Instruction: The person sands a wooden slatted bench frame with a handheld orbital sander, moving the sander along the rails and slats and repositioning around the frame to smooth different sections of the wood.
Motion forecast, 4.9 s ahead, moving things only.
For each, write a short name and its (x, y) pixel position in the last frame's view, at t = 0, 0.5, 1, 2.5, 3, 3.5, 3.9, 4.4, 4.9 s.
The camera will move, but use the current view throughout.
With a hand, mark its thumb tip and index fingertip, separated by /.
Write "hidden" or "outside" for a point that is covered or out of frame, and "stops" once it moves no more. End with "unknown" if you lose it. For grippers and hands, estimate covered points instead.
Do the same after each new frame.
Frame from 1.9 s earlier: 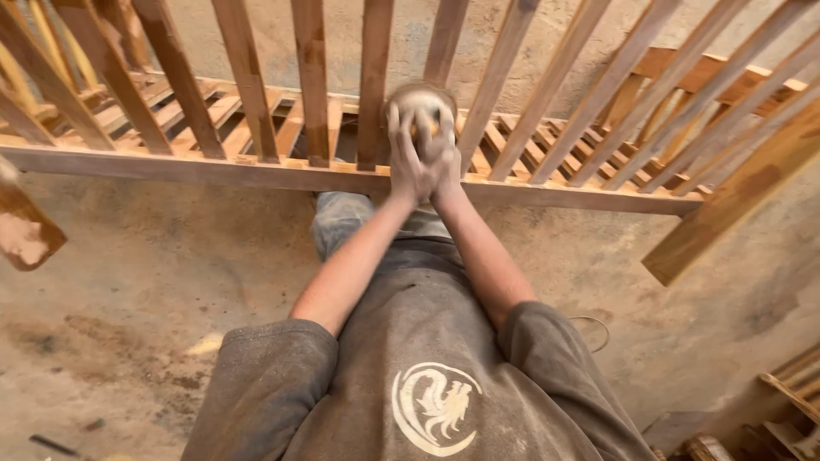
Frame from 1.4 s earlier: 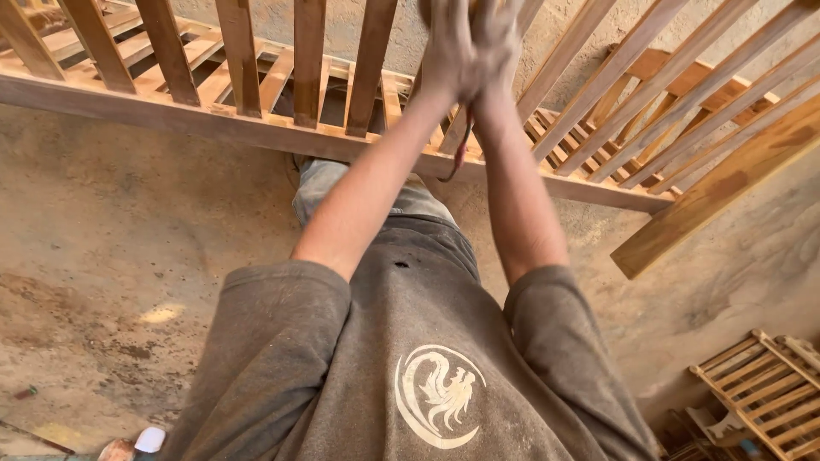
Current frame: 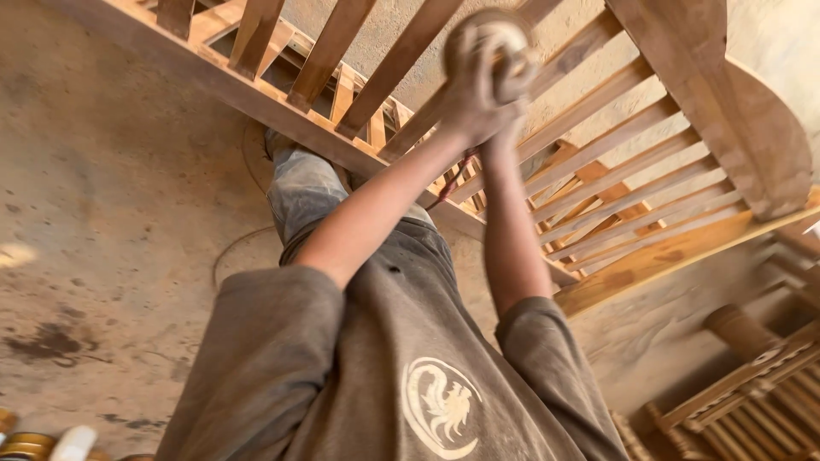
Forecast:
orange corded orbital sander: (491, 59) (456, 108) (474, 98) (429, 135) (439, 120) (403, 137) (419, 153) (441, 121) (435, 116)
left hand: (526, 97)/(493, 25) (488, 140)/(446, 89) (508, 128)/(449, 97) (482, 150)/(416, 142) (489, 150)/(423, 122) (454, 150)/(392, 138) (469, 168)/(410, 153) (488, 157)/(430, 122) (481, 150)/(422, 118)
right hand: (501, 86)/(502, 59) (453, 129)/(465, 103) (474, 126)/(490, 93) (451, 154)/(437, 129) (460, 138)/(450, 110) (418, 155)/(404, 131) (432, 177)/(418, 153) (454, 146)/(449, 113) (451, 142)/(446, 112)

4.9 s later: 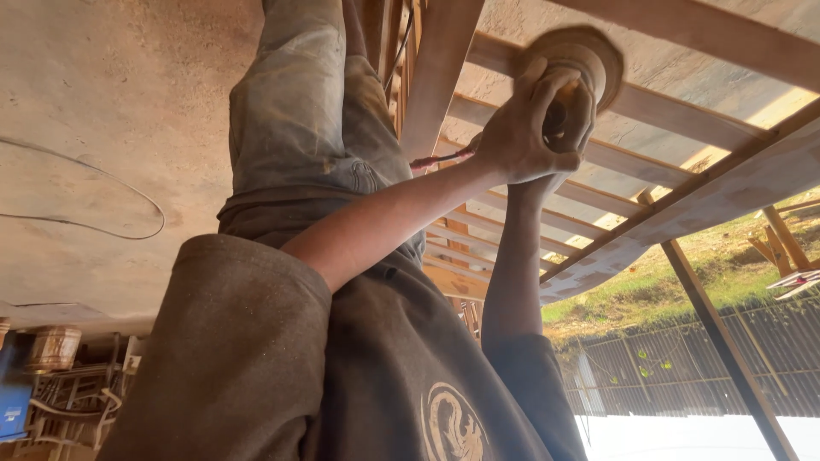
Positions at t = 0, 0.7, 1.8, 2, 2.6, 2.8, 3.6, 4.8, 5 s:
orange corded orbital sander: (568, 83) (509, 78) (544, 86) (524, 84) (715, 143) (717, 151) (499, 94) (721, 44) (766, 63)
left hand: (567, 164)/(564, 71) (514, 145)/(501, 64) (551, 169)/(549, 82) (532, 159)/(525, 77) (680, 225)/(746, 148) (685, 213)/(760, 151) outside unknown
right hand: (534, 114)/(571, 91) (483, 110)/(515, 79) (524, 132)/(548, 101) (492, 129)/(520, 98) (743, 210)/(739, 145) (730, 201)/(739, 149) (485, 104)/(506, 114) outside/(739, 53) (813, 7)/(761, 88)

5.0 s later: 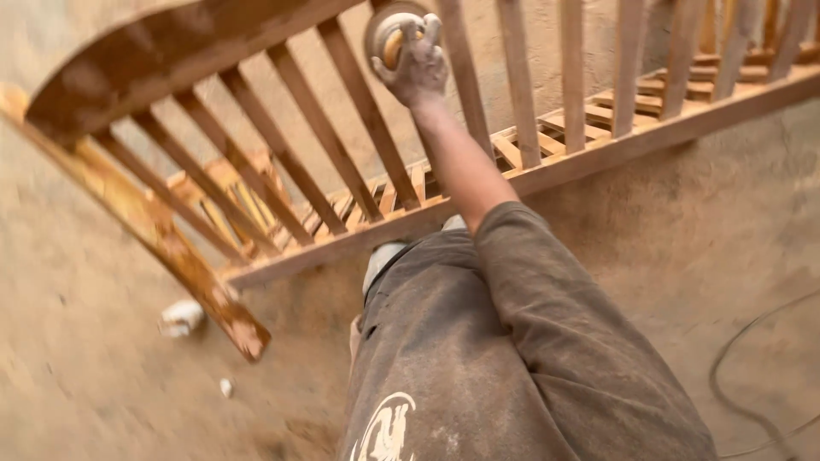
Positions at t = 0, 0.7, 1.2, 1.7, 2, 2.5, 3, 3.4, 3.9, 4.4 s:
orange corded orbital sander: (400, 40) (427, 114) (400, 45) (400, 32) (402, 78) (411, 23) (431, 120) (415, 59) (438, 115) (428, 101)
left hand: (363, 315)/(348, 309) (272, 265)/(261, 250) (289, 262)/(280, 255) (311, 265)/(301, 258) (310, 264)/(300, 259) (326, 283)/(313, 279) (331, 288)/(313, 283) (328, 278)/(306, 273) (341, 286)/(325, 286) (323, 281)/(304, 279)
right hand: (375, 59)/(408, 20) (407, 114)/(448, 95) (384, 57)/(427, 18) (389, 45)/outside (393, 90)/(424, 42) (407, 40)/outside (424, 134)/(450, 95) (417, 74)/(438, 24) (435, 129)/(453, 87) (427, 118)/(444, 71)

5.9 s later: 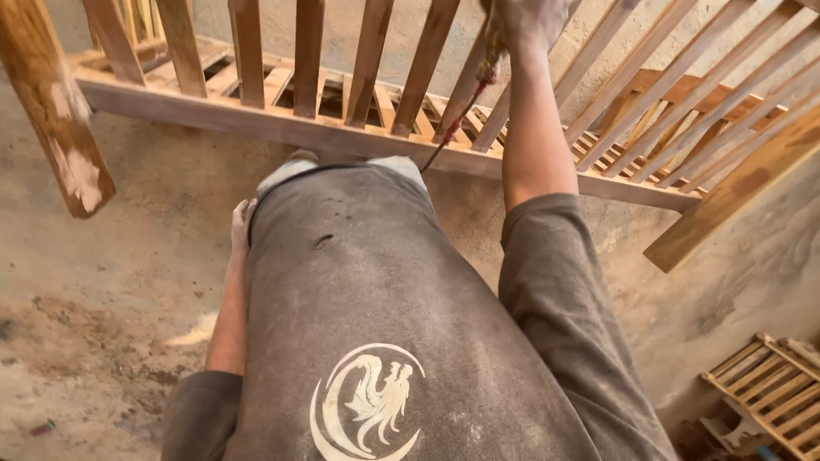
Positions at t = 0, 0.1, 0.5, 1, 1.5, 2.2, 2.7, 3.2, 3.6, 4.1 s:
orange corded orbital sander: hidden hidden (446, 111) (515, 27) (467, 122) (481, 91) (499, 63) (501, 39) outside (465, 109)
left hand: (262, 199)/(243, 190) (259, 198)/(241, 190) (220, 169)/(193, 151) (250, 112)/(240, 71) outside outside outside outside outside unknown

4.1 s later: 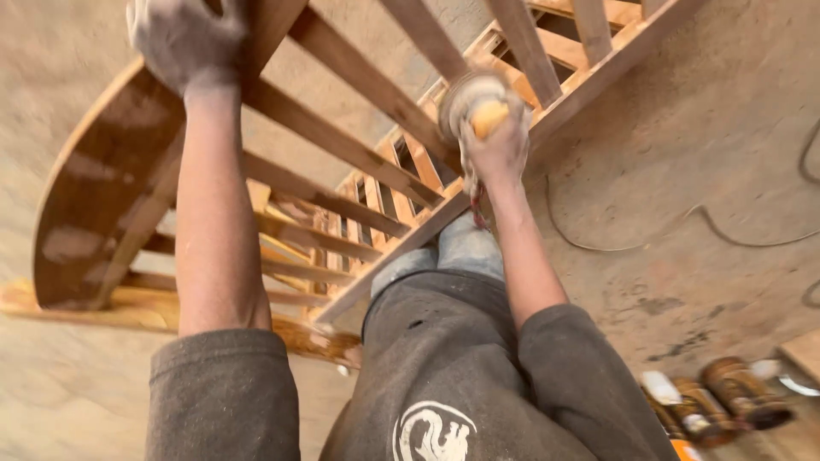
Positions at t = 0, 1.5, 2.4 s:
orange corded orbital sander: (480, 111) (481, 123) (490, 147)
right hand: (461, 123)/(506, 89) (458, 131)/(502, 120) (464, 151)/(507, 142)

